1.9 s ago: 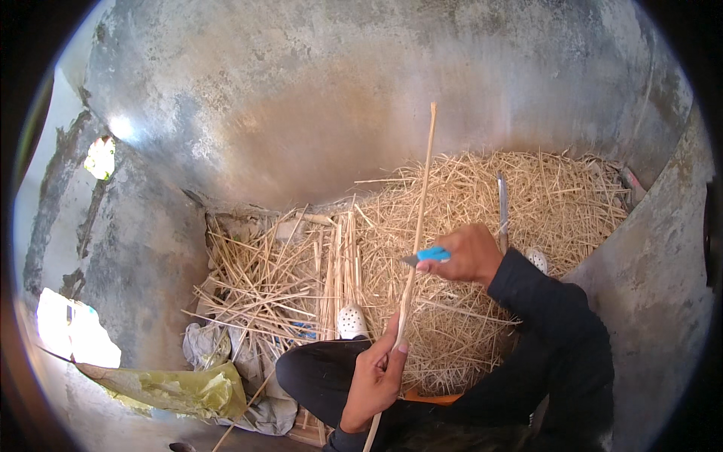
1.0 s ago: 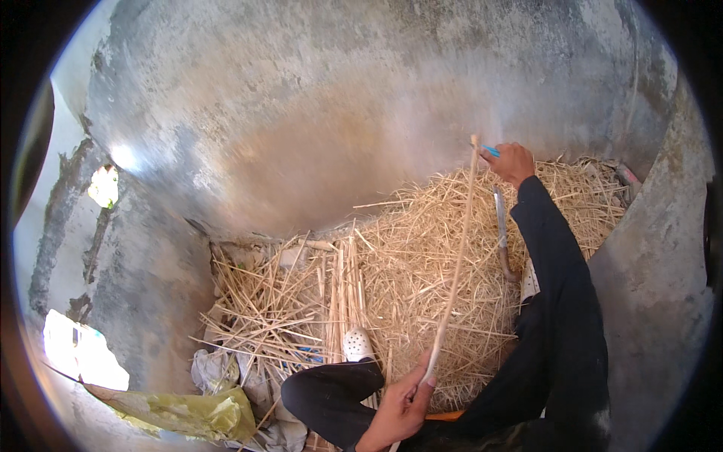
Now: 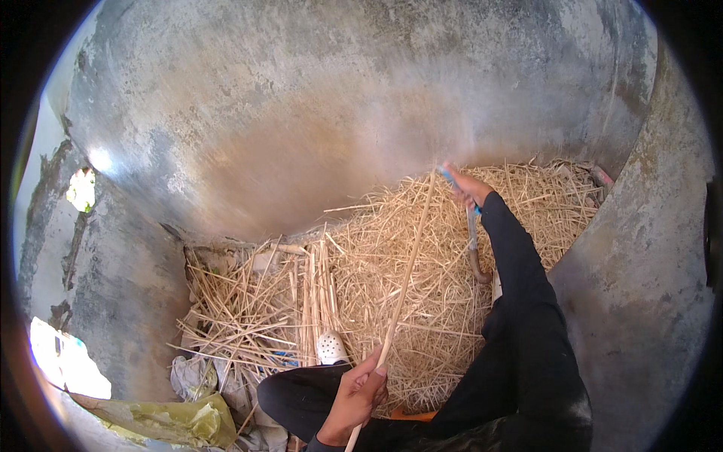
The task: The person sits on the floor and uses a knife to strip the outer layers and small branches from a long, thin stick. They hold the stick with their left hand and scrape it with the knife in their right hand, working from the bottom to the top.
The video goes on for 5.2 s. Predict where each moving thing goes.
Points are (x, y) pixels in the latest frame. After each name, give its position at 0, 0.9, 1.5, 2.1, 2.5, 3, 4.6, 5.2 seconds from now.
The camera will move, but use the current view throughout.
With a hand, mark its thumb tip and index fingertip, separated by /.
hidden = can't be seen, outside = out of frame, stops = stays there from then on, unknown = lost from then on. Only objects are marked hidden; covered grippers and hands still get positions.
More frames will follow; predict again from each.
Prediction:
long thin wooden stick: (399, 307) (407, 312) (365, 299) (350, 298) (346, 304) (388, 311) (418, 315) (390, 330)
blue utility knife: (455, 186) (463, 159) (423, 213) (375, 311) (369, 278) (431, 178) (469, 175) (439, 201)
left hand: (383, 370)/(384, 346) (387, 399)/(386, 375) (351, 374)/(369, 355) (339, 358)/(360, 335) (338, 358)/(359, 337) (366, 378)/(387, 361) (397, 385)/(413, 369) (377, 388)/(393, 373)
right hand: (441, 179)/(457, 195) (452, 149)/(452, 155) (403, 223)/(430, 229) (364, 330)/(397, 298) (357, 300)/(397, 280) (409, 200)/(438, 212) (456, 168)/(478, 174) (437, 175)/(450, 206)

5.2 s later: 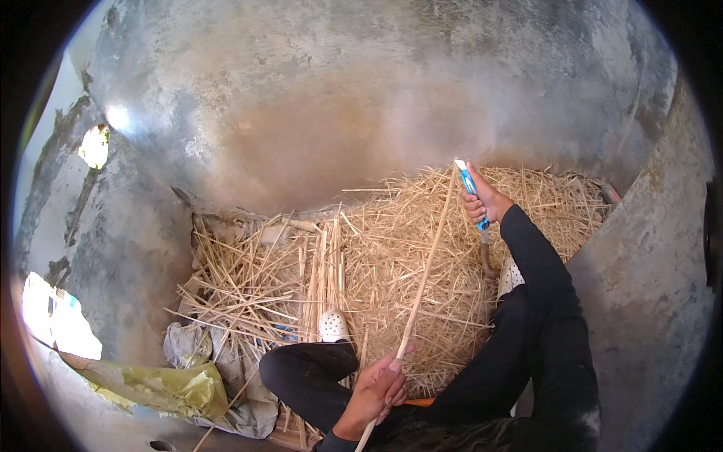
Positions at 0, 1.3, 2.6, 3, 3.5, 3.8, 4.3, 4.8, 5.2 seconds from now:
long thin wooden stick: (417, 303) (382, 285) (417, 291) (432, 301) (381, 294) (381, 286) (381, 282) (388, 287) (392, 288)
blue utility knife: (470, 189) (423, 250) (458, 181) (482, 167) (412, 256) (418, 227) (403, 257) (409, 272) (413, 270)
left hand: (397, 360)/(413, 348) (373, 330)/(388, 315) (402, 369)/(403, 344) (412, 372)/(417, 351) (372, 337)/(388, 323) (367, 341)/(387, 324) (367, 341)/(390, 323) (371, 355)/(393, 336) (374, 360)/(397, 342)
right hand: (471, 163)/(480, 195) (408, 254)/(431, 251) (439, 184)/(468, 199) (468, 164)/(491, 181) (402, 264)/(434, 260) (399, 251)/(430, 248) (394, 264)/(428, 245) (401, 273)/(424, 262) (405, 268)/(424, 255)

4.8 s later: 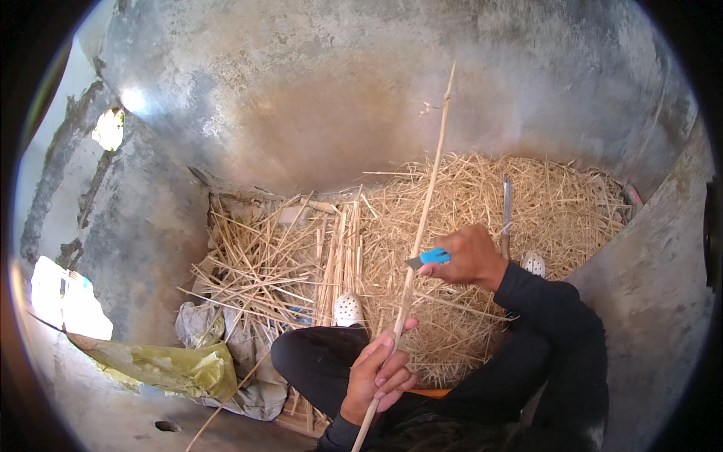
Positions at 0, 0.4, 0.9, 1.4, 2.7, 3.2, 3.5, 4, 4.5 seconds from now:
long thin wooden stick: (411, 271) (416, 273) (449, 286) (455, 284) (413, 274) (413, 270) (439, 276) (415, 278) (417, 272)
blue utility knife: (433, 258) (436, 255) (504, 153) (510, 160) (452, 198) (437, 236) (489, 171) (472, 187) (455, 202)
left hand: (390, 342)/(413, 323) (392, 347)/(417, 330) (412, 366)/(436, 353) (421, 356)/(443, 348) (396, 343)/(416, 330) (396, 346)/(408, 326) (418, 364)/(428, 344) (402, 350)/(408, 330) (406, 348)/(411, 328)
right hand: (424, 258)/(447, 247) (429, 253)/(448, 241) (486, 159)/(507, 169) (498, 152)/(517, 160) (438, 204)/(469, 207) (427, 241)/(449, 234) (474, 161)/(499, 181) (451, 186)/(480, 206) (438, 212)/(469, 222)

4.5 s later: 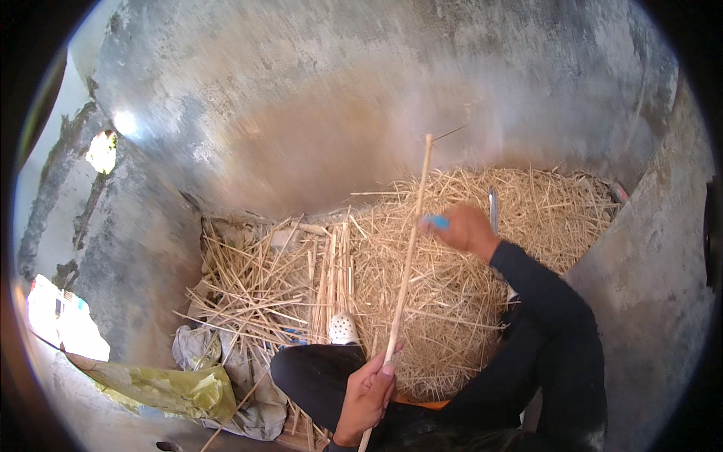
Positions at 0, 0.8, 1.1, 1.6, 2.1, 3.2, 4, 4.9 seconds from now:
long thin wooden stick: (402, 292) (391, 294) (399, 291) (420, 288) (407, 283) (391, 283) (391, 292) (427, 294)
blue utility knife: (437, 221) (432, 251) (434, 231) (455, 197) (438, 213) (415, 260) (409, 274) (472, 168)
left hand: (395, 363)/(401, 344) (385, 356)/(385, 334) (390, 355)/(389, 329) (400, 366)/(399, 341) (401, 361)/(396, 336) (387, 356)/(382, 330) (383, 364)/(375, 337) (411, 380)/(405, 370)
right hand: (420, 233)/(453, 240) (419, 257)/(451, 257) (415, 258)/(448, 254) (431, 220)/(460, 229) (421, 223)/(449, 226) (404, 267)/(437, 262) (395, 284)/(429, 271) (454, 164)/(481, 184)

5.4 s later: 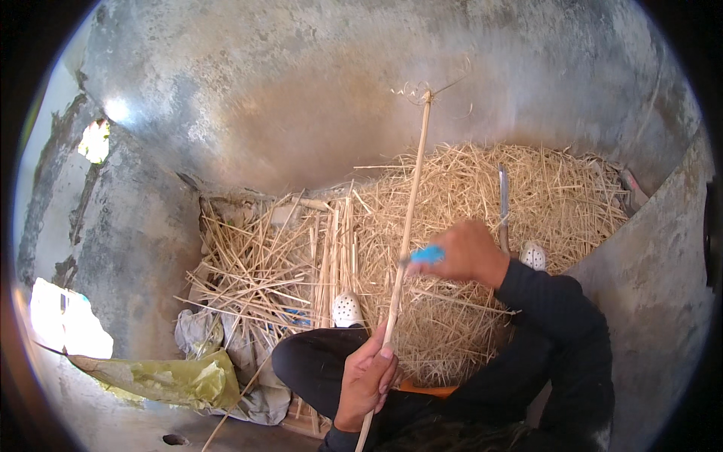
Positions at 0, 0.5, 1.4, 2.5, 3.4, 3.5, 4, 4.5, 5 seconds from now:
long thin wooden stick: (400, 271) (429, 278) (432, 285) (418, 278) (412, 278) (415, 279) (432, 297) (420, 296) (441, 285)
blue utility knife: (426, 255) (470, 180) (477, 151) (457, 197) (430, 260) (437, 253) (473, 183) (448, 239) (491, 142)
left hand: (389, 349)/(392, 320) (410, 369)/(404, 337) (413, 382)/(406, 351) (415, 314)/(426, 300) (414, 328)/(421, 309) (413, 334)/(418, 315) (423, 353)/(425, 332) (416, 353)/(415, 329) (428, 349)/(429, 327)
right hand: (415, 269)/(453, 258) (443, 198)/(470, 210) (458, 152)/(489, 172) (437, 203)/(456, 216) (424, 262)/(460, 251) (425, 264)/(462, 253) (450, 211)/(479, 218) (438, 247)/(469, 244) (471, 143)/(496, 165)

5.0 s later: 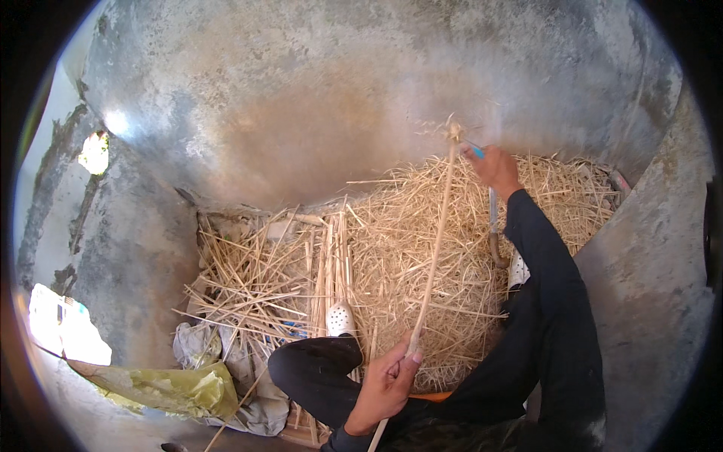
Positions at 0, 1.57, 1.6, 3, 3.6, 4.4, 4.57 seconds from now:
long thin wooden stick: (429, 288) (417, 276) (431, 281) (394, 279) (435, 283) (413, 286) (413, 282)
blue utility knife: (477, 151) (456, 167) (477, 150) (421, 230) (484, 153) (451, 196) (450, 216)
left hand: (419, 349)/(420, 329) (416, 348)/(423, 330) (420, 349)/(426, 331) (388, 331)/(408, 322) (422, 338)/(438, 330) (410, 336)/(423, 325) (411, 339)/(417, 327)
right hand: (457, 154)/(483, 174) (439, 174)/(472, 180) (450, 163)/(481, 174) (408, 246)/(440, 230) (466, 148)/(491, 173) (434, 212)/(466, 222) (433, 223)/(463, 229)

